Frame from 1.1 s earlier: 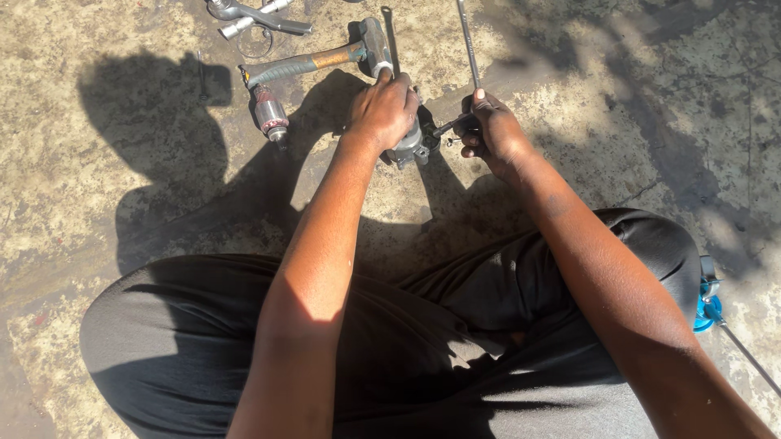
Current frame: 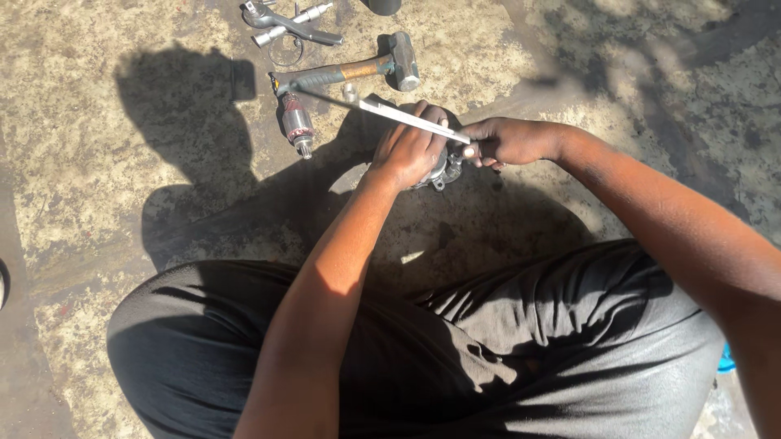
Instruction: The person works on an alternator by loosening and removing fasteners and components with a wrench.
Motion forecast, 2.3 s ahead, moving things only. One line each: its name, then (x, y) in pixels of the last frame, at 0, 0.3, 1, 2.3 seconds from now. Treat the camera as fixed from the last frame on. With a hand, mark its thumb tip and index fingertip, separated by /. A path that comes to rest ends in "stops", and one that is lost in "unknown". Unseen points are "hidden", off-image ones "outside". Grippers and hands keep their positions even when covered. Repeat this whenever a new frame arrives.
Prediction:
long silver ring wrench with dark bit: (412, 121) (405, 164) (454, 246) (533, 78)
left hand: (444, 123)/(438, 120) (448, 136)/(442, 117) (436, 165)/(420, 151) (448, 134)/(448, 108)
right hand: (463, 155)/(447, 148) (477, 170)/(446, 172) (478, 190)/(474, 187) (557, 134)/(557, 139)

